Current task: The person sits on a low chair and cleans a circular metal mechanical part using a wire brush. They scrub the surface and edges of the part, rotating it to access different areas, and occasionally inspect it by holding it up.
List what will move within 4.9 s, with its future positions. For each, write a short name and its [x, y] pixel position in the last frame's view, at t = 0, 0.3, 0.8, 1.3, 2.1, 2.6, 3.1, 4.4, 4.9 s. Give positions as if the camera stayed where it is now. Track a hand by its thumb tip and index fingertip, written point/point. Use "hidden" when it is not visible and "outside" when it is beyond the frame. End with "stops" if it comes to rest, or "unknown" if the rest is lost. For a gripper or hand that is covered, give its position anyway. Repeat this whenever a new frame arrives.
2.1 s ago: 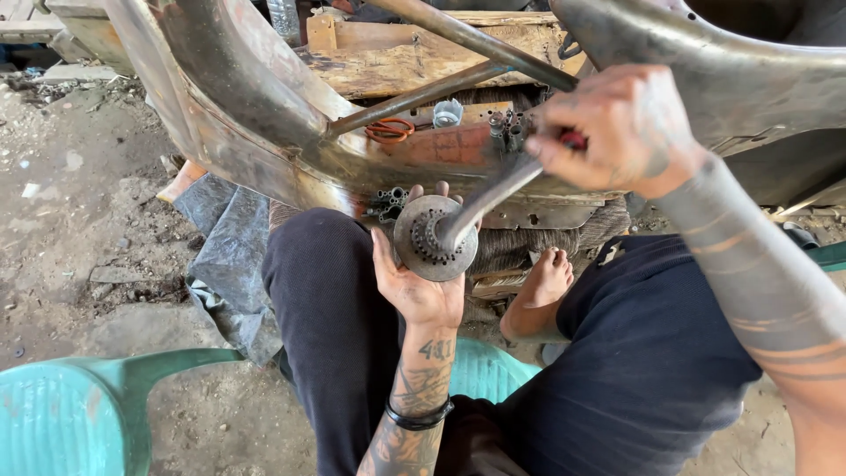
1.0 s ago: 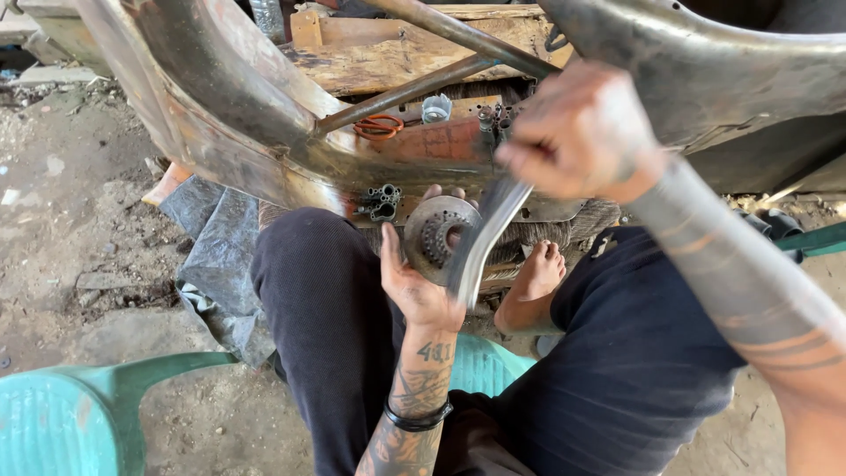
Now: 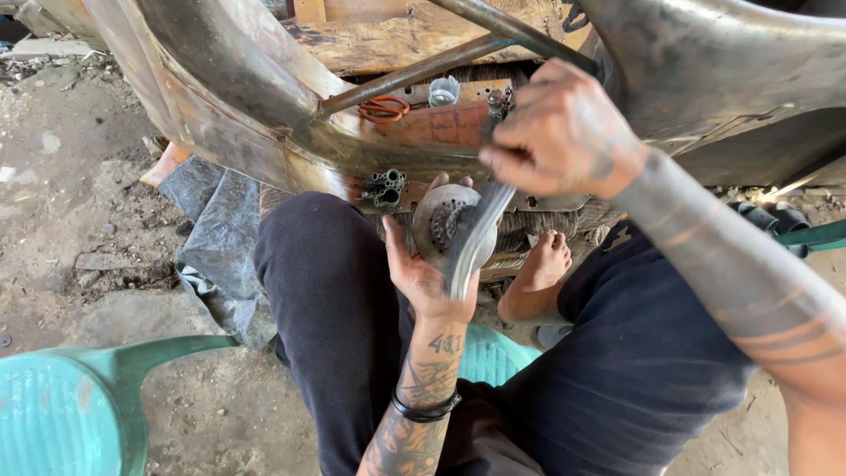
round metal gear disc: [451, 226] [445, 228] [440, 226] [447, 228] [450, 227] [450, 227] [452, 229] [455, 235] [462, 239]
wire brush with red handle: [490, 205] [505, 194] [493, 216] [500, 195] [506, 209] [500, 208] [509, 171] [502, 153] [507, 155]
right hand: [485, 149]/[537, 163] [509, 127]/[572, 145] [490, 154]/[542, 166] [502, 128]/[551, 153] [504, 144]/[564, 162] [501, 141]/[554, 165] [525, 95]/[567, 128] [532, 77]/[574, 120] [532, 86]/[570, 110]

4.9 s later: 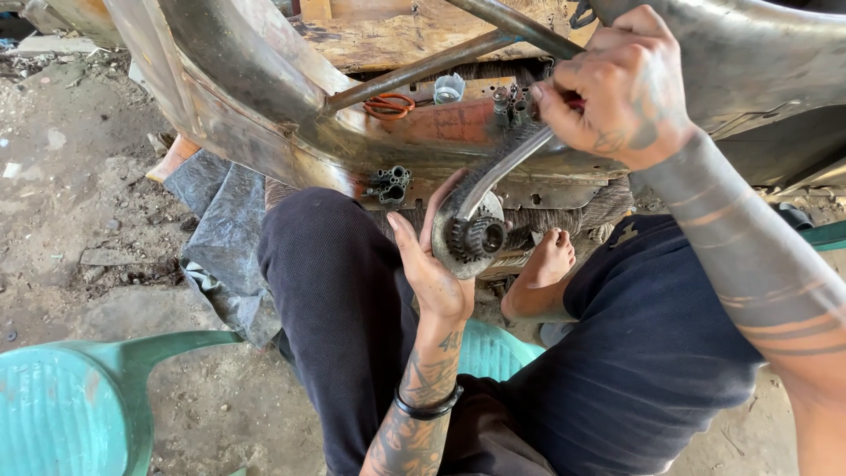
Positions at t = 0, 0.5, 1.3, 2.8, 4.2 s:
round metal gear disc: [471, 234] [485, 235] [440, 223] [411, 242] [456, 232]
wire brush with red handle: [516, 151] [505, 186] [522, 167] [527, 145] [508, 181]
left hand: [391, 215]/[464, 172] [402, 213]/[482, 175] [373, 221]/[425, 172] [415, 275]/[395, 213] [412, 210]/[441, 187]
right hand: [541, 81]/[579, 106] [516, 124]/[553, 131] [540, 94]/[554, 120] [564, 75]/[606, 103] [519, 106]/[552, 129]

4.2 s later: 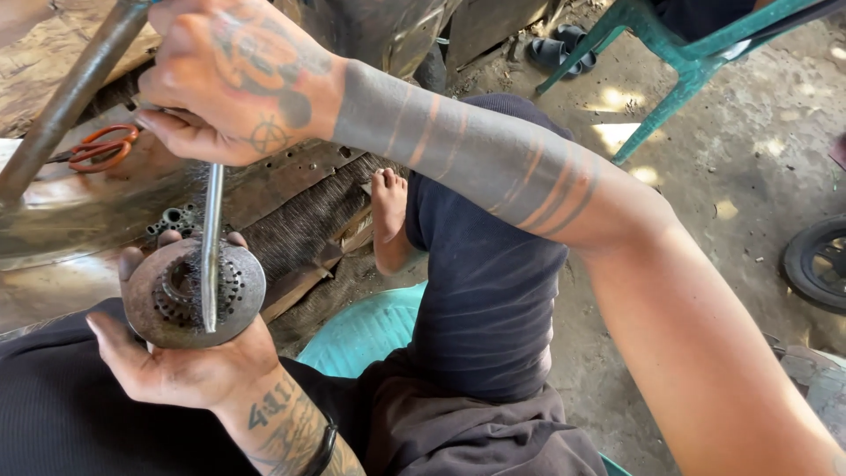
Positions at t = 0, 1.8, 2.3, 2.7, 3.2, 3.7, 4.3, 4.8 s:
round metal gear disc: [193, 292] [213, 283] [197, 293] [199, 297] [174, 305] [190, 309] [208, 289] [232, 280]
wire brush with red handle: [214, 198] [249, 204] [238, 163] [218, 176] [180, 169] [174, 188] [217, 145] [242, 228]
left hand: [91, 319]/[133, 256] [114, 306]/[158, 235] [98, 323]/[137, 248] [96, 327]/[137, 250] [162, 281]/[76, 355] [83, 360]/[56, 310] [82, 318]/[149, 235] [112, 299]/[164, 231]
right hand: [145, 109]/[217, 110] [185, 96]/[266, 108] [175, 67]/[251, 81] [157, 75]/[247, 92] [128, 78]/[156, 80] [120, 112]/[186, 115] [191, 112]/[259, 118] [171, 160]/[252, 137]

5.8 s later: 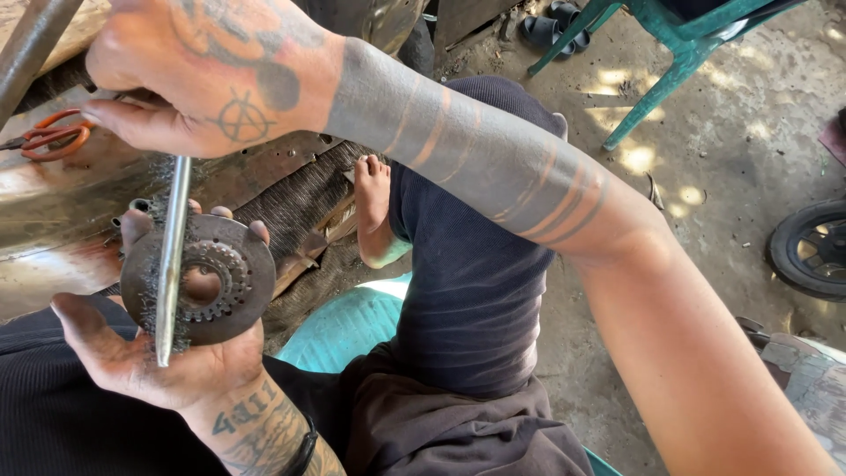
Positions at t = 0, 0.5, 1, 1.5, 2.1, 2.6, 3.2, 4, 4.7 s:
round metal gear disc: [198, 280] [191, 283] [195, 279] [194, 279] [183, 282] [182, 284] [194, 279] [187, 282] [175, 281]
wire brush with red handle: [176, 212] [173, 207] [175, 213] [168, 218] [179, 186] [175, 206] [189, 261] [174, 245] [235, 92]
left hand: [59, 306]/[142, 220] [50, 307]/[127, 222] [58, 303]/[138, 222] [57, 306]/[140, 223] [48, 308]/[124, 231] [53, 310]/[119, 233] [67, 305]/[131, 234] [61, 307]/[125, 234] [59, 299]/[105, 223]
right hand: [87, 110]/[168, 102] [79, 97]/[156, 86] [82, 109]/[169, 95] [88, 100]/[162, 87] [117, 88]/[193, 86] [110, 108]/[192, 100] [107, 173]/[188, 155] [97, 146]/[172, 140] outside

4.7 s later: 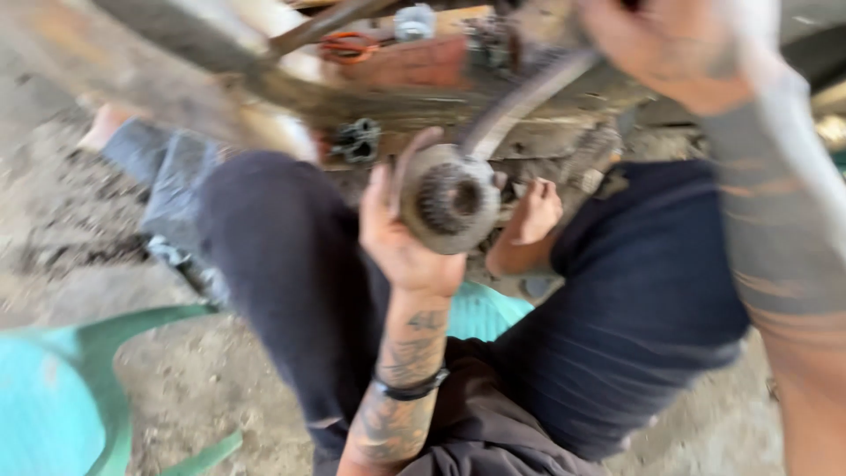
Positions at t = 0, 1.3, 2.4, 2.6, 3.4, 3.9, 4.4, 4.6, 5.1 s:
round metal gear disc: [449, 198] [373, 175] [386, 134] [479, 140] [425, 141] [459, 181] [424, 175] [401, 171] [433, 162]
wire brush with red handle: [542, 86] [673, 54] [502, 265] [551, 193] [503, 302] [585, 273] [578, 185] [583, 120] [517, 146]
left hand: [379, 166]/[439, 133] [311, 174]/[357, 124] [365, 130]/[374, 111] [461, 134]/[463, 118] [361, 131]/[408, 100] [406, 134]/[461, 133] [392, 142]/[434, 141] [380, 144]/[391, 143] [434, 142]/[424, 141]
right hand: [613, 28]/[602, 0] [693, 84]/[648, 142] [514, 283]/[528, 295] [556, 224]/[552, 239] [517, 323]/[525, 324] [598, 291]/[559, 299] [601, 196]/[569, 220] [584, 143]/[558, 164] [526, 165]/[524, 181]

